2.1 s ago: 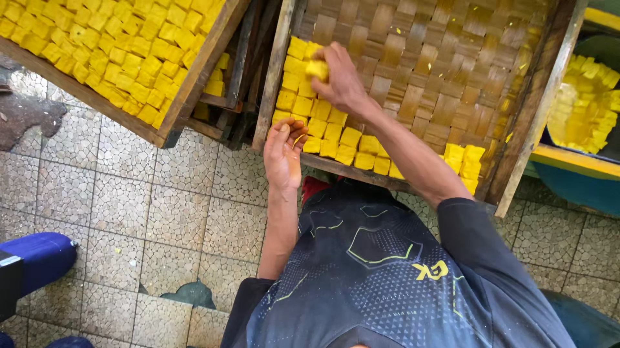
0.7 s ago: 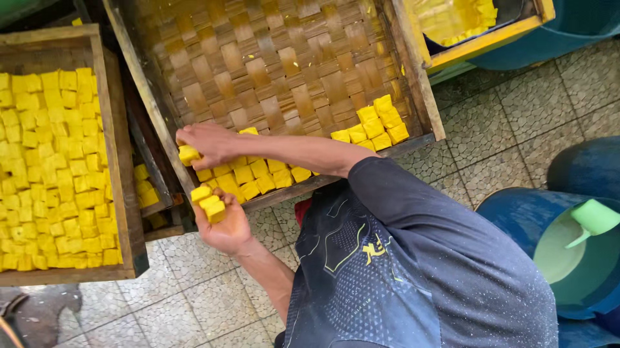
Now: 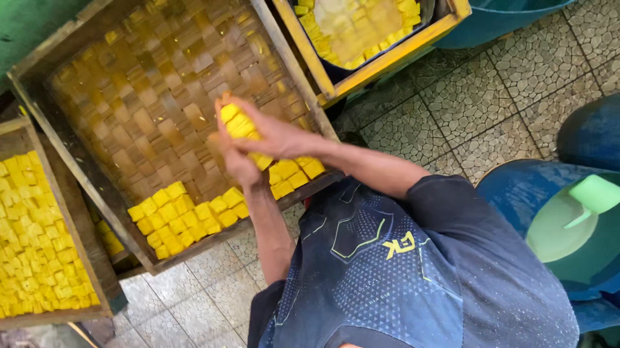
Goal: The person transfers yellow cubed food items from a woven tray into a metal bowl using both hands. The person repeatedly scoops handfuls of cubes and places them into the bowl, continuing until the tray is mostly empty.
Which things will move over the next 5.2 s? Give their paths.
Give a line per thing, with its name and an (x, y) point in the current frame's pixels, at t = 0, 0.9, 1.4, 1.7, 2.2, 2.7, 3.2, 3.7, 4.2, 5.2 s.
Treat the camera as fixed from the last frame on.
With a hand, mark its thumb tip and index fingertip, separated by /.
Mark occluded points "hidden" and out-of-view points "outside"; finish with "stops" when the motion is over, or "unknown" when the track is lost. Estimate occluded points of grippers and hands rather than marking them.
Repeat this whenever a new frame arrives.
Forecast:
handful of yellow tofu cubes: hidden (156, 173) (156, 167) (160, 171) outside hidden hidden hidden hidden hidden
handful of yellow tofu cubes: hidden hidden hidden hidden hidden hidden (179, 190) (156, 198) (163, 222) (187, 163)
yellow tofu cubes: hidden hidden hidden hidden hidden hidden (208, 194) (193, 198) hidden hidden
left hand: (221, 132)/(223, 100) (202, 212)/(199, 205) (194, 217)/(193, 209) (190, 210)/(188, 203) (198, 195)/(198, 187) (189, 213)/(187, 207) (172, 192)/(166, 181) (158, 209)/(148, 202) (146, 233)/(142, 214) (156, 173)/(161, 140)
right hand: (235, 143)/(226, 97) (249, 32)/(237, 19) (171, 165)/(165, 152) (176, 164)/(159, 149) outside (206, 116)/(199, 111) (213, 194)/(205, 185) (196, 202)/(184, 187) (152, 189)/(145, 177) (181, 178)/(167, 135)

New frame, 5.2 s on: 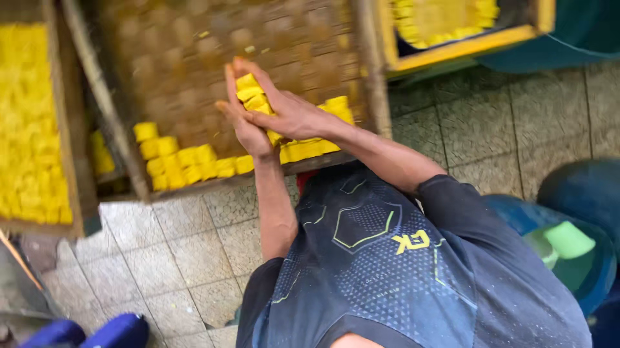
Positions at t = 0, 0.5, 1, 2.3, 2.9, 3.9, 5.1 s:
handful of yellow tofu cubes: hidden hidden hidden (457, 47) (470, 3) hidden hidden
left hand: (221, 100)/(231, 65) (299, 84)/(297, 71) (295, 101)/(286, 88) outside (397, 0)/outside (280, 157)/(272, 147) (137, 182)/(123, 179)

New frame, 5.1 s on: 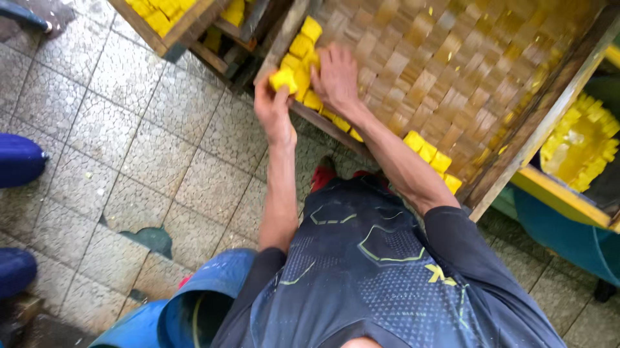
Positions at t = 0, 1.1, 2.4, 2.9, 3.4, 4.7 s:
handful of yellow tofu cubes: (284, 81) (255, 113) (565, 145) hidden hidden hidden
yellow tofu cube: (311, 29) (300, 63) hidden hidden hidden hidden
left hand: (286, 82)/(277, 68) (238, 107)/(245, 95) (504, 134)/(508, 122) (417, 133)/(429, 114) (414, 125)/(408, 108) (432, 134)/(432, 123)
right hand: (311, 62)/(320, 44) (302, 73)/(311, 64) (570, 145)/(592, 134) (500, 154)/(500, 151) (437, 154)/(451, 139) unknown

